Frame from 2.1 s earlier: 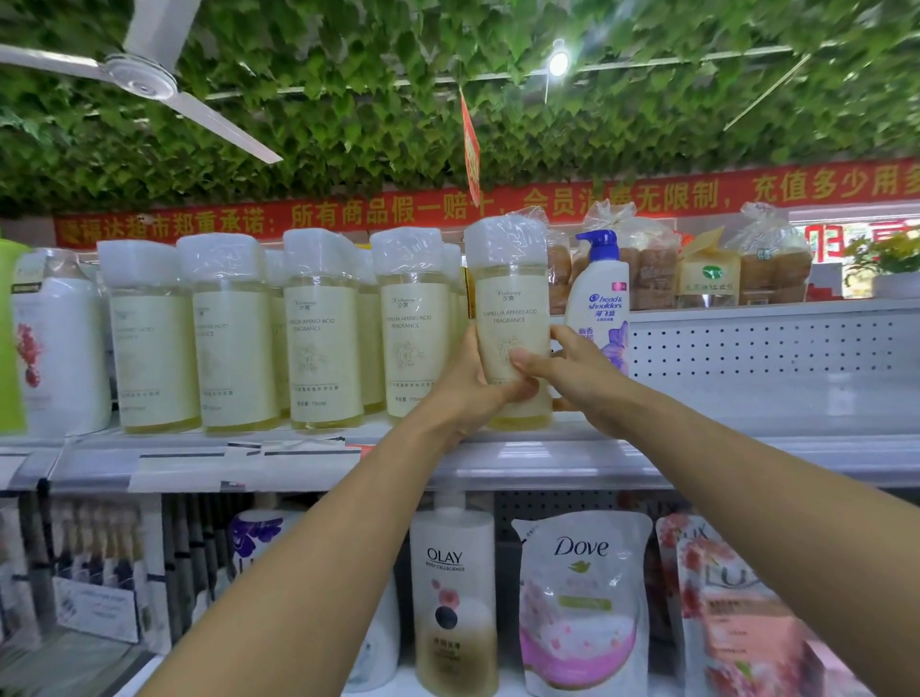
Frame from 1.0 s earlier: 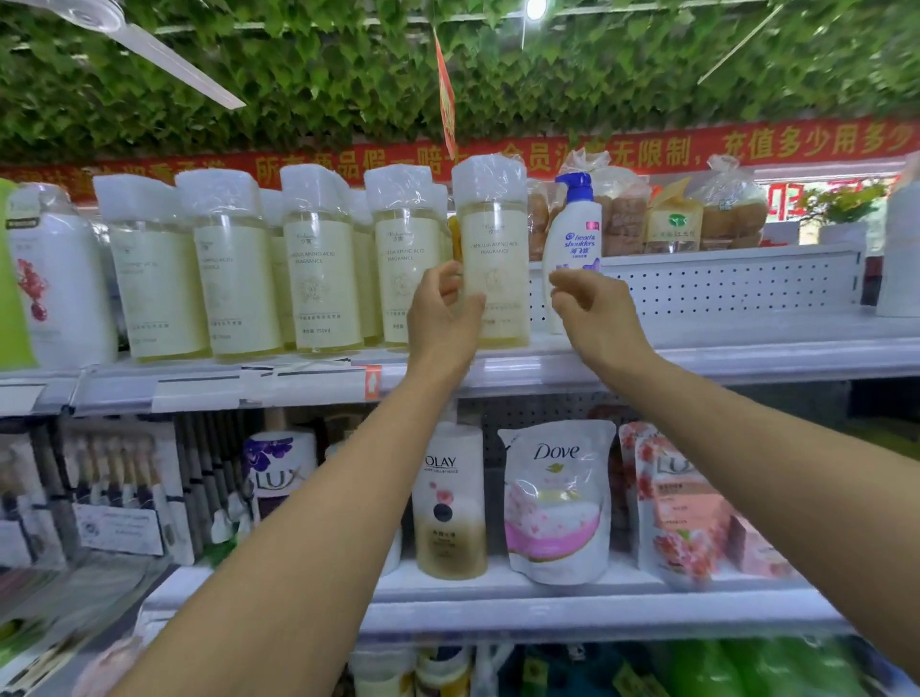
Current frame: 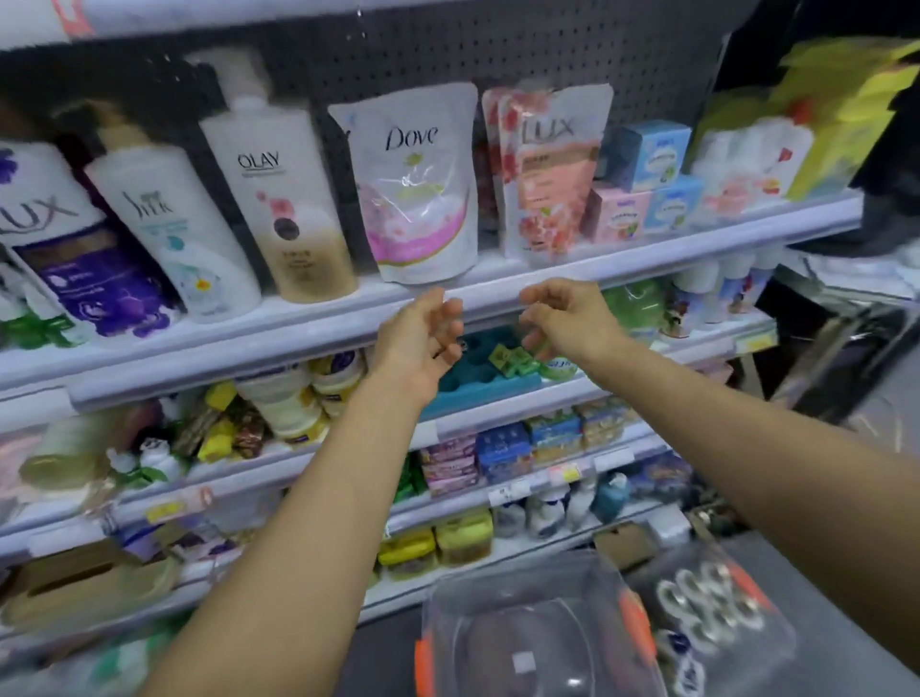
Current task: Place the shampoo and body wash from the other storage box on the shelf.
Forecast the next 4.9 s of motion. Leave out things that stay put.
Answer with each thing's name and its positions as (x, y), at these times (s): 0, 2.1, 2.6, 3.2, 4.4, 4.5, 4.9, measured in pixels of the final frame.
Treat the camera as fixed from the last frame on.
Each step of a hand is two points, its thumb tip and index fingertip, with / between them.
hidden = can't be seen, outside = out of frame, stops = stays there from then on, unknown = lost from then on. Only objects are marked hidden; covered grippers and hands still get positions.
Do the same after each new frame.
white Head & Shoulders bottle with blue pump: hidden (679, 640) (683, 641) (708, 589) (809, 461) (820, 443) (846, 346)
left hand: (447, 298)/(454, 299) (671, 629)/(664, 628) (676, 631)/(674, 637) (692, 553)/(702, 567) (813, 483)/(791, 479) (830, 470)/(798, 460) (871, 383)/(818, 368)
right hand: (531, 309)/(520, 304) (703, 653)/(688, 641) (705, 657)/(685, 633) (692, 597)/(694, 575) (816, 427)/(796, 437) (825, 403)/(804, 420) (874, 318)/(834, 335)

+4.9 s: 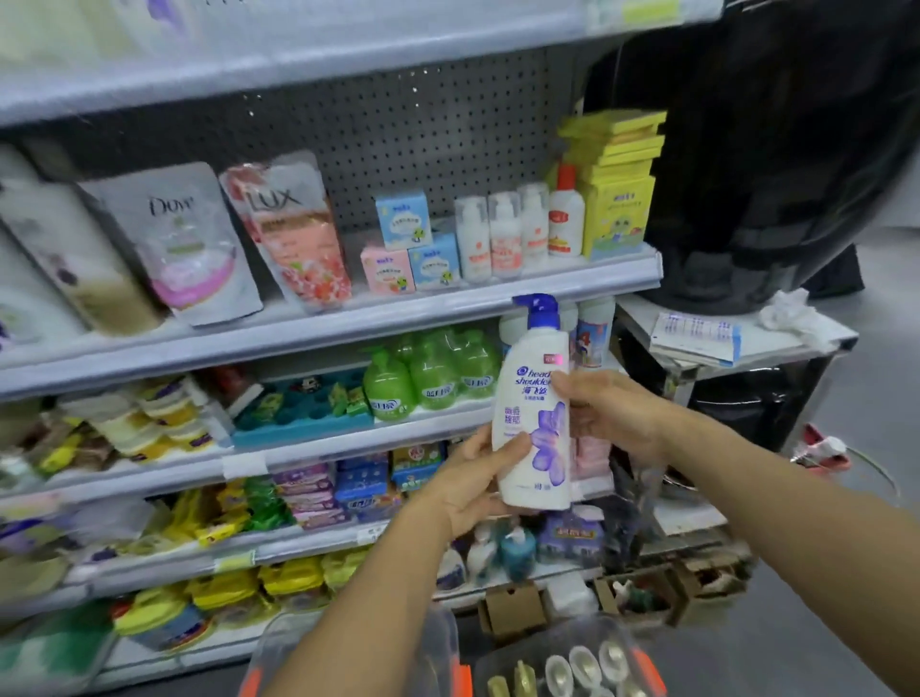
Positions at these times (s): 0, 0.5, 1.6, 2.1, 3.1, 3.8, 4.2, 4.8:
white Head & Shoulders bottle with blue pump: (535, 408) (439, 287) (24, 19) outside outside outside outside outside
left hand: (532, 446)/(528, 429) (427, 318)/(437, 313) (53, 76)/(81, 74) outside outside (143, 10)/outside outside (187, 201)/(189, 182)
right hand: (550, 382)/(536, 396) (454, 319)/(444, 299) (73, 62)/(77, 53) outside outside (140, 9)/outside outside (269, 190)/(252, 180)

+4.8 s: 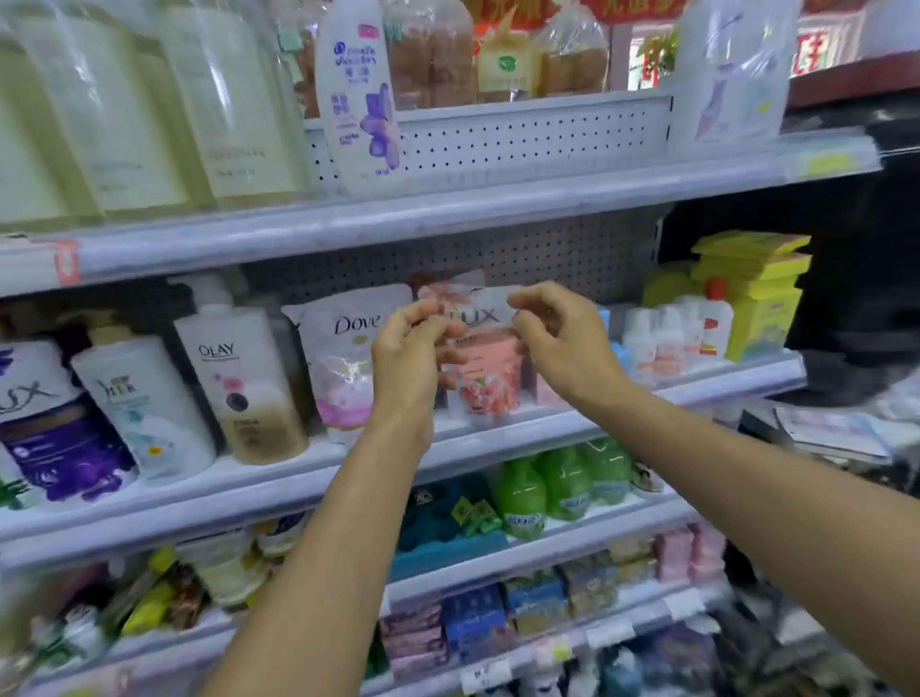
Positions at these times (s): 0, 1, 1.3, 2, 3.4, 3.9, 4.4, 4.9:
white Head & Shoulders bottle with blue pump: hidden outside outside outside outside outside outside (761, 588)
left hand: (437, 326)/(441, 307) (726, 655)/(736, 652) outside outside outside outside outside (718, 575)/(738, 602)
right hand: (524, 313)/(509, 305) (773, 664)/(774, 677) outside outside outside outside (726, 647)/(722, 638) (749, 528)/(720, 529)

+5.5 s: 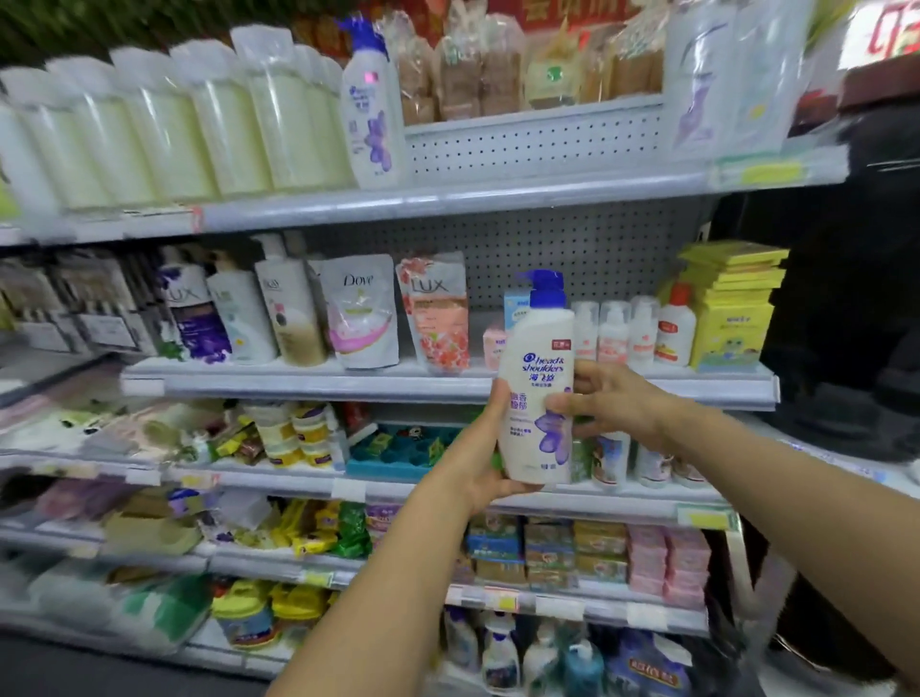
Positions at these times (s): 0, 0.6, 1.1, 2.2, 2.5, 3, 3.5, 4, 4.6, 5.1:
white Head & Shoulders bottle with blue pump: (538, 384) (439, 300) (352, 213) (347, 67) (355, 98) (360, 112) (358, 110) (359, 134) (359, 134) hidden
left hand: (504, 381)/(533, 408) (416, 315)/(439, 328) (336, 234)/(343, 232) (337, 96)/(338, 84) (346, 119)/(347, 112) (363, 142)/(355, 120) (363, 151)/(354, 123) (307, 155)/(298, 137) (415, 315)/(419, 311) (543, 452)/(548, 450)
right hand: (543, 403)/(534, 380) (433, 333)/(438, 302) (340, 236)/(352, 217) (340, 99)/(347, 68) (344, 120)/(351, 97) (359, 132)/(366, 113) (361, 138)/(353, 130) (371, 134)/(367, 126) (454, 314)/(441, 313) (584, 461)/(572, 459)

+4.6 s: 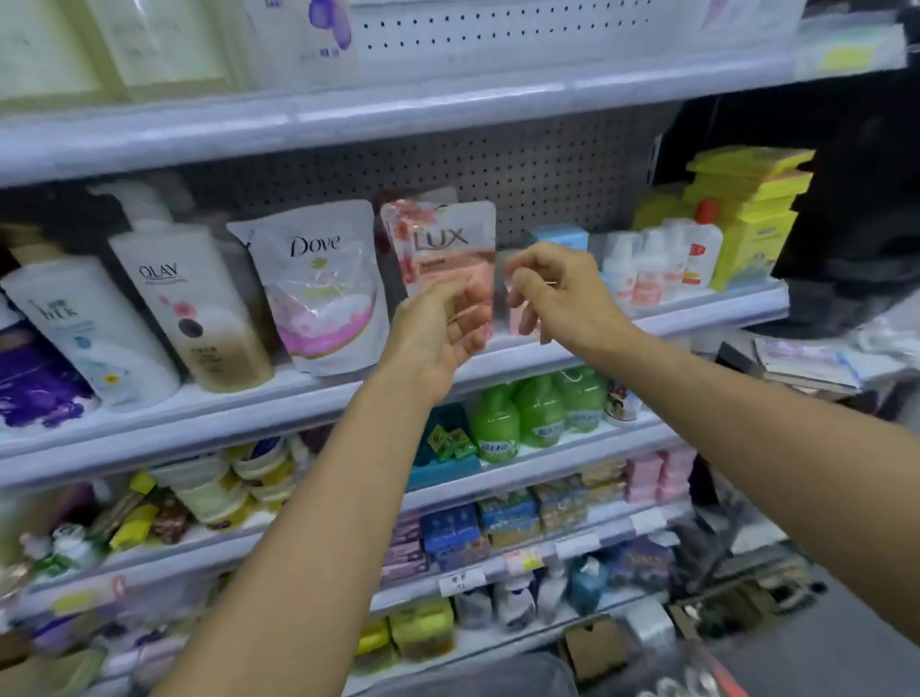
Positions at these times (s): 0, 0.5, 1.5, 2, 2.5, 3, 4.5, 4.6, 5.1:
yellow pump shampoo bottle with dark picture: hidden outside outside outside outside outside (686, 606) (687, 588) (711, 473)
left hand: (467, 286)/(478, 280) (626, 420)/(632, 416) outside outside outside outside (661, 556)/(664, 583) (665, 541)/(663, 562) (688, 427)/(697, 450)
right hand: (524, 276)/(505, 276) (672, 417)/(653, 418) outside outside outside outside (676, 534)/(669, 554) (687, 531)/(677, 551) (738, 444)/(718, 448)

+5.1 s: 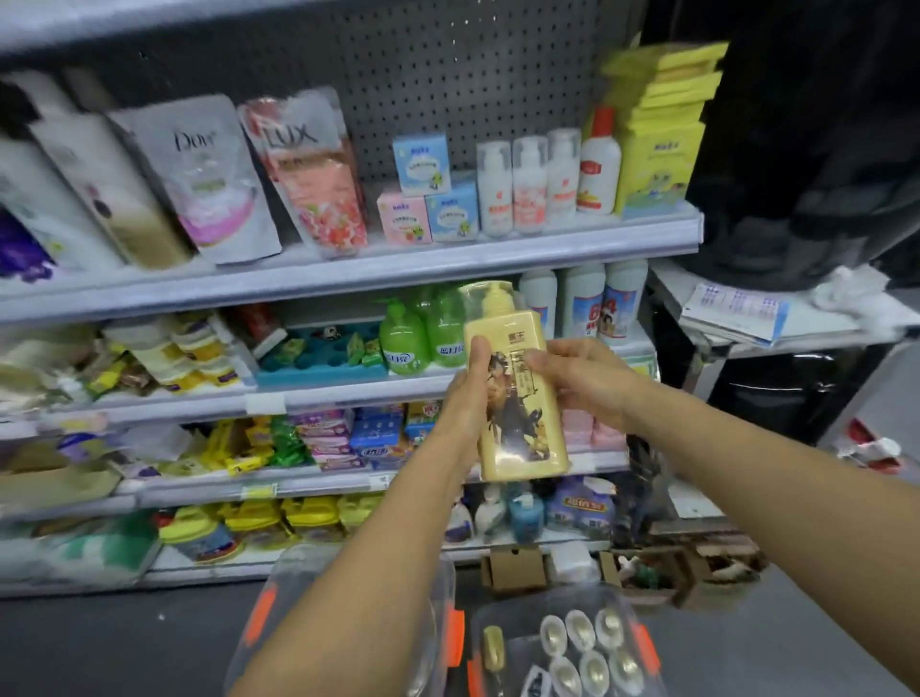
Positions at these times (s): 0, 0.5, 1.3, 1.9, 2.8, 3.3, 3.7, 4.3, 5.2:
yellow pump shampoo bottle with dark picture: (515, 387) (518, 255) (343, 78) outside outside outside outside outside outside
left hand: (482, 335)/(516, 366) (485, 206)/(513, 248) outside/(330, 75) outside outside outside outside outside outside
right hand: (523, 356)/(516, 361) (546, 214)/(531, 217) (354, 12)/(358, 35) outside outside outside outside outside outside

